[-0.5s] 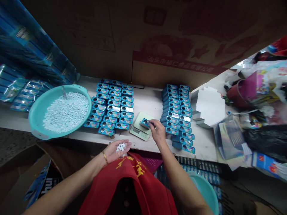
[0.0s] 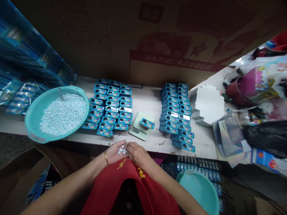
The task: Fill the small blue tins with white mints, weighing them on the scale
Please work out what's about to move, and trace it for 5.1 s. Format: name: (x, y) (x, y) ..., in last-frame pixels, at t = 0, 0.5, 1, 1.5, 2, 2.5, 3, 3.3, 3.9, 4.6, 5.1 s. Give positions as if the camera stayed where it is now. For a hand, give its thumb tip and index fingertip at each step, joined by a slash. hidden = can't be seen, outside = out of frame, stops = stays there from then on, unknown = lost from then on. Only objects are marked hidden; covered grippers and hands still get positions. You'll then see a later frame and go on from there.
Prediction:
handful of white mints: (122, 150) (123, 150) (122, 151) (123, 153) (122, 152) (121, 150) (122, 150) (120, 151) (119, 152) (115, 153) (117, 150)
left hand: (127, 141)/(130, 143) (127, 143)/(132, 145) (125, 144)/(130, 144) (128, 143)/(130, 146) (128, 143)/(131, 146) (125, 142)/(131, 145) (127, 144)/(131, 144) (126, 148)/(128, 143) (124, 148)/(126, 144) (120, 146)/(122, 144) (121, 142)/(124, 142)
right hand: (127, 153)/(124, 150) (144, 137)/(141, 136) (151, 124)/(148, 121) (128, 153)/(125, 150) (134, 147)/(131, 146) (149, 128)/(147, 125) (154, 133)/(157, 125) (152, 132)/(156, 123) (150, 131)/(155, 122) (148, 130)/(153, 123) (151, 133)/(153, 127)

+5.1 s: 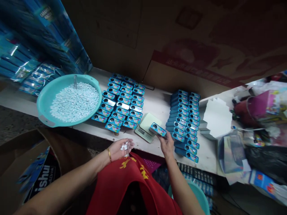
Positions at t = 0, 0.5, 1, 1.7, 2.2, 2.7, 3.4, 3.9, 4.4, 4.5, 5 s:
small blue tin: (158, 130) (146, 139) (152, 137) (158, 124) stops
handful of white mints: (125, 146) (133, 137) (134, 136) (130, 148) hidden hidden (126, 149) (128, 150) (134, 141) (136, 141) (132, 136)
left hand: (129, 139)/(132, 140) (136, 129)/(139, 131) (138, 130)/(140, 131) (136, 145)/(137, 142) (139, 155)/(142, 152) (138, 153)/(142, 150) (132, 144)/(136, 143) (134, 139)/(137, 145) (139, 133)/(143, 137) (141, 133)/(145, 136) (138, 130)/(140, 131)
right hand: (159, 135)/(162, 130) (154, 145)/(151, 135) (158, 141)/(158, 134) (150, 149)/(148, 142) (138, 154)/(135, 153) (140, 151)/(138, 150) (145, 143)/(142, 138) (132, 154)/(128, 149) (138, 145)/(135, 143) (139, 144)/(136, 141) (158, 124)/(157, 121)

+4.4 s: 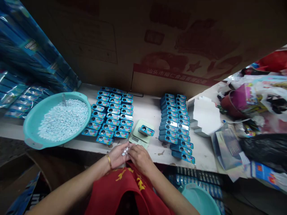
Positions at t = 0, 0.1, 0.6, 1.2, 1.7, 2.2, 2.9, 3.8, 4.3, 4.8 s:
small blue tin: (147, 131) (147, 131) (147, 131) (147, 132) (146, 132) (120, 143) stops
small blue tin: (169, 139) (169, 139) (169, 139) (169, 139) (169, 139) (169, 139) (166, 141) (147, 132) stops
handful of white mints: (125, 152) (126, 152) (123, 147) (113, 157) (110, 158) (107, 157) hidden hidden hidden hidden
left hand: (130, 143)/(133, 146) (131, 142)/(135, 145) (128, 140)/(131, 140) (115, 152)/(117, 149) (111, 154)/(114, 150) (109, 154)/(111, 150) unknown
right hand: (129, 156)/(126, 154) (130, 154)/(127, 152) (147, 131)/(146, 128) (149, 138)/(153, 128) (148, 137)/(150, 127) (125, 149)/(124, 141) (167, 145)/(166, 143) (130, 164)/(126, 161) (146, 146)/(144, 144) (146, 133)/(144, 131)

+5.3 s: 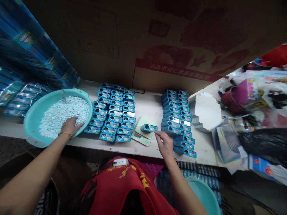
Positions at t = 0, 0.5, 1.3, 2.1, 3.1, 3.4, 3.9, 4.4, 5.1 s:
handful of white mints: hidden (55, 121) (135, 141) (130, 149) (136, 145) (130, 145) (118, 154) (121, 154) hidden
left hand: (84, 124)/(80, 121) (53, 118)/(55, 118) (137, 135)/(141, 136) (131, 144)/(135, 142) (137, 140)/(140, 140) (132, 140)/(135, 140) (121, 148)/(123, 146) (125, 146)/(128, 147) (147, 129)/(146, 134)
right hand: (157, 135)/(155, 133) (150, 146)/(146, 144) (140, 145)/(138, 141) (137, 150)/(133, 144) (144, 143)/(142, 140) (155, 131)/(153, 128) (161, 137)/(163, 131) (157, 136)/(159, 128) (152, 133)/(150, 127)

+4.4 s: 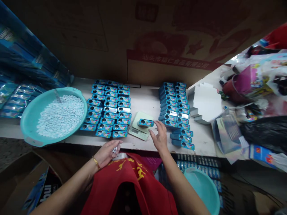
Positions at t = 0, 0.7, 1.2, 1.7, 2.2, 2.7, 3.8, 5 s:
small blue tin: (146, 123) (145, 121) (144, 114) (134, 90) stops
small blue tin: (170, 124) (170, 124) (170, 124) (170, 124) (170, 124) (166, 123) (145, 121) (145, 121)
handful of white mints: (116, 150) hidden hidden hidden (103, 139) (116, 140) hidden (127, 132)
left hand: (119, 141)/(123, 142) (141, 124)/(141, 129) (119, 122)/(122, 124) (93, 138)/(95, 137) (108, 135)/(109, 131) (118, 139)/(120, 133) (128, 153)/(132, 147) (128, 133)/(131, 127)
right hand: (151, 130)/(154, 122) (146, 128)/(144, 122) (147, 116)/(145, 110) (138, 91)/(136, 86) (168, 120)/(167, 117) (170, 127)/(168, 126) (126, 154)/(124, 152) (149, 130)/(152, 121)

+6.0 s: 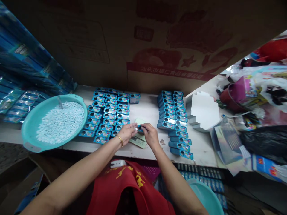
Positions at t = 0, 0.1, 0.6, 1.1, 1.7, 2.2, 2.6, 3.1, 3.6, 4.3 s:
small blue tin: (141, 128) (141, 128) (141, 128) (141, 128) (141, 128) (141, 128) (141, 128) (136, 107) (134, 103) (134, 103)
small blue tin: (166, 125) (166, 125) (166, 125) (166, 125) (166, 125) (166, 125) (166, 125) (166, 125) (166, 125) (141, 131)
left hand: (137, 129)/(138, 123) (138, 129)/(138, 123) (134, 131)/(137, 129) (128, 149)/(131, 153) (128, 140)/(133, 142) (122, 154)/(124, 148) (120, 151)/(121, 149) (108, 148)/(109, 146) (113, 148)/(114, 146) (123, 153)/(125, 149)
right hand: (144, 128)/(140, 126) (145, 129)/(141, 127) (140, 141)/(137, 135) (126, 162)/(122, 159) (141, 133)/(138, 131) (156, 140)/(156, 135) (147, 137)/(151, 126) (139, 111)/(139, 105) (165, 127)/(164, 124) (140, 138)/(137, 133)

